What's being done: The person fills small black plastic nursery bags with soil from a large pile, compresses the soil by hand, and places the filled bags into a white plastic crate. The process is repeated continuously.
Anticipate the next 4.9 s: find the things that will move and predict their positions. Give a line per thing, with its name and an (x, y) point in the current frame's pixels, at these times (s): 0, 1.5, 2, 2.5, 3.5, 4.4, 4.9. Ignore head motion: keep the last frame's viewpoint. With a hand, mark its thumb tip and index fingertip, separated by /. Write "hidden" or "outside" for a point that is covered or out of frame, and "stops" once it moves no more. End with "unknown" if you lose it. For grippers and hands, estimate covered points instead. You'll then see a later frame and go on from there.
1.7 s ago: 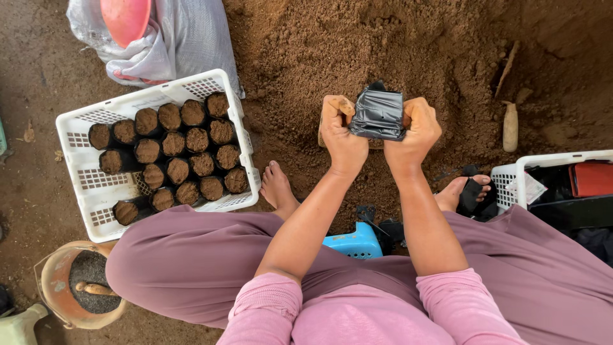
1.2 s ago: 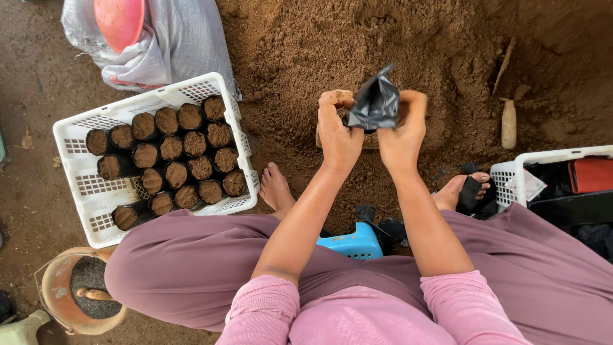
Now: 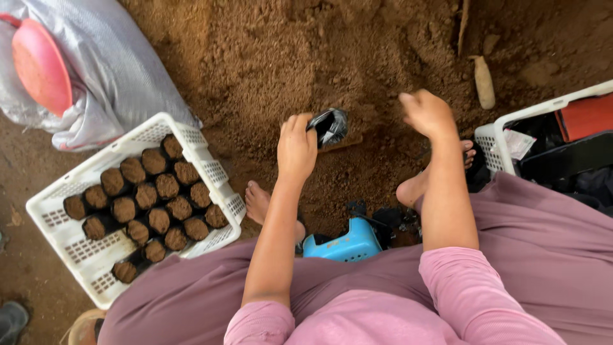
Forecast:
black plastic nursery bag: (328, 127) (317, 86) (298, 115) (297, 134) (299, 132) (286, 161) (288, 166)
left hand: (311, 127)/(311, 115) (298, 102)/(293, 80) (278, 127)/(286, 101) (282, 142)/(289, 124) (288, 141)/(295, 115) (235, 153)/(289, 136) (224, 162)/(269, 137)
right hand: (394, 112)/(404, 107) (316, 55)/(308, 53) (334, 110)/(331, 102) (319, 102)/(318, 79) (302, 158)/(303, 152) (285, 170)/(295, 151) (285, 164)/(290, 159)

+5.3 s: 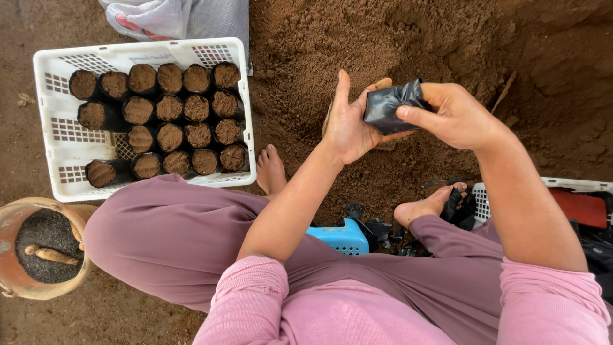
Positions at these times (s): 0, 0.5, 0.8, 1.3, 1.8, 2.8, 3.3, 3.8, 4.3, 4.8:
black plastic nursery bag: (393, 107) (402, 109) (405, 104) (408, 110) (404, 112) (428, 149) (394, 126) (384, 128) (376, 120) (379, 124)
left hand: (338, 75)/(390, 79) (339, 79)/(376, 65) (363, 91)/(388, 73) (367, 95)/(388, 77) (354, 91)/(393, 86) (403, 150)/(406, 145) (373, 68)/(379, 72) (385, 42)/(356, 35) (401, 103)/(403, 99) (371, 121)/(387, 111)
right hand: (399, 112)/(394, 107) (405, 107)/(402, 102) (417, 92)/(411, 93) (399, 117)/(401, 110) (406, 101)/(415, 95) (444, 140)/(450, 137) (394, 139)/(401, 137) (419, 50)/(420, 48) (469, 84)/(448, 81) (471, 95)/(448, 88)

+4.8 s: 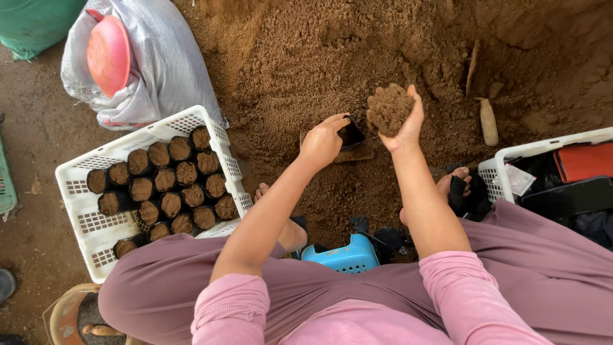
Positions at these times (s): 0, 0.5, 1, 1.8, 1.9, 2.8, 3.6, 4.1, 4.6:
left hand: (332, 135)/(345, 122) (342, 136)/(332, 117) (339, 137)/(333, 114) (335, 143)/(334, 120) (334, 144)/(335, 124) (333, 143)/(332, 152) (347, 150)/(351, 160) (334, 133)/(326, 138) (327, 134)/(325, 143)
right hand: (413, 86)/(392, 85) (371, 74)/(360, 81) (357, 87)/(352, 93) (358, 160)/(370, 148) (358, 153)/(358, 132) (346, 165)/(344, 153) (361, 159)/(360, 157) (353, 136)/(363, 143) (352, 132)/(361, 142)

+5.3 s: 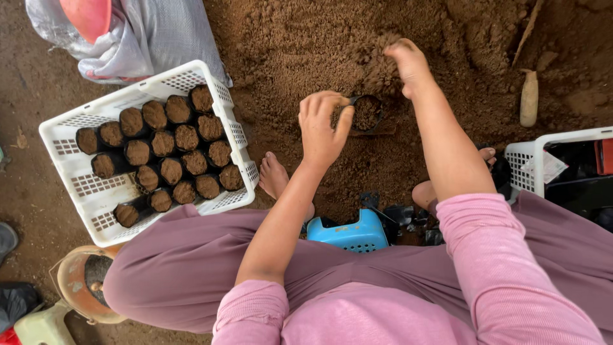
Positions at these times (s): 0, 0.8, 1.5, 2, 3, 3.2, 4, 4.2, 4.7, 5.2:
black plastic nursery bag: (362, 113) (353, 107) (336, 116) (345, 115) (343, 112) (346, 107) (347, 125) (340, 122) (346, 109) (348, 108)
left hand: (350, 109)/(345, 104) (336, 107)/(333, 87) (338, 116)/(328, 117) (333, 113)/(330, 113) (329, 113)/(326, 116) (303, 107)/(315, 87) (300, 99)/(355, 93) (331, 135)/(344, 86) (364, 138)/(343, 86) (367, 137)/(345, 87)
right hand: (388, 54)/(398, 40) (394, 50)/(378, 73) (357, 108)/(363, 107) (364, 111)/(375, 120) (367, 103)/(367, 105) (380, 89)/(374, 86) (412, 76)/(355, 65) (421, 75)/(430, 78) (417, 91)/(417, 80) (379, 87)/(371, 72)

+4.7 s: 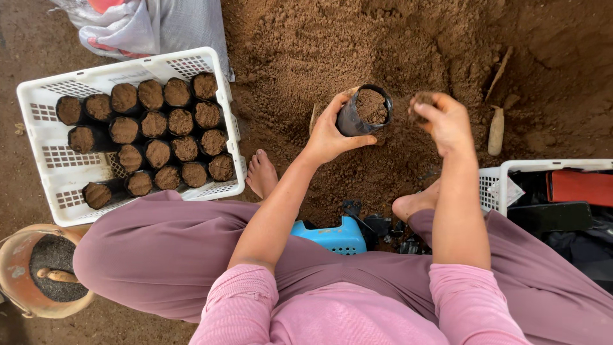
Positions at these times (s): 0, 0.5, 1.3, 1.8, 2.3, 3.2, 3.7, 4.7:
black plastic nursery bag: (364, 111) (364, 111) (96, 211) (27, 293) (9, 277) (50, 237) (8, 255) (8, 255)
left hand: (375, 140)/(358, 93) (378, 139)/(362, 93) (246, 130)/(195, 95) (184, 178)/(115, 182) (113, 247)/(103, 246) (118, 232)/(105, 228) (113, 229)/(109, 225) (134, 212)/(132, 213)
right hand: (418, 109)/(417, 101) (402, 93)/(394, 81) (203, 131)/(201, 69) (153, 184)/(131, 148) (115, 209)/(96, 184) (151, 197)/(118, 197) (118, 182)/(121, 176) (134, 207)/(131, 204)

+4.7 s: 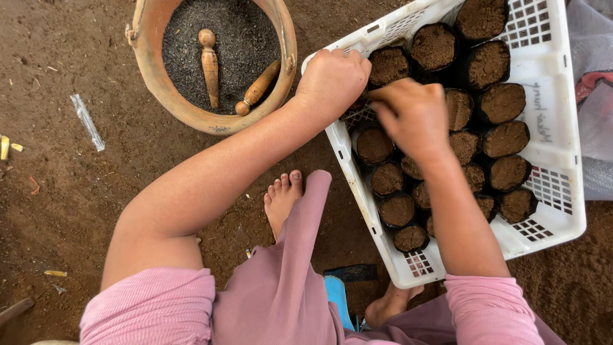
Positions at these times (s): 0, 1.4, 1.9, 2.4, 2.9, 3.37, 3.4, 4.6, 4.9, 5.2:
white plastic crate of soil-filled bags: (448, 129) (448, 129) (448, 129) (448, 129) (448, 129) (435, 133) (434, 133) (427, 137) (403, 159) (394, 186)
left hand: (353, 79)/(351, 76) (377, 142)/(367, 135) (383, 96)/(381, 103) (361, 86)/(359, 91) (359, 137)/(356, 126) (346, 171)/(337, 162) (346, 170)/(338, 162) (337, 160)/(330, 153) (310, 188)/(318, 176) (340, 237)/(331, 227)
right hand: (377, 101)/(381, 97) (376, 111)/(382, 110) (400, 93)/(410, 97) (444, 68)/(435, 60) (448, 93)/(448, 84) (402, 118)/(400, 112) (401, 118)/(398, 112) (448, 168)/(458, 166) (415, 222)/(422, 215) (398, 222)/(411, 220)

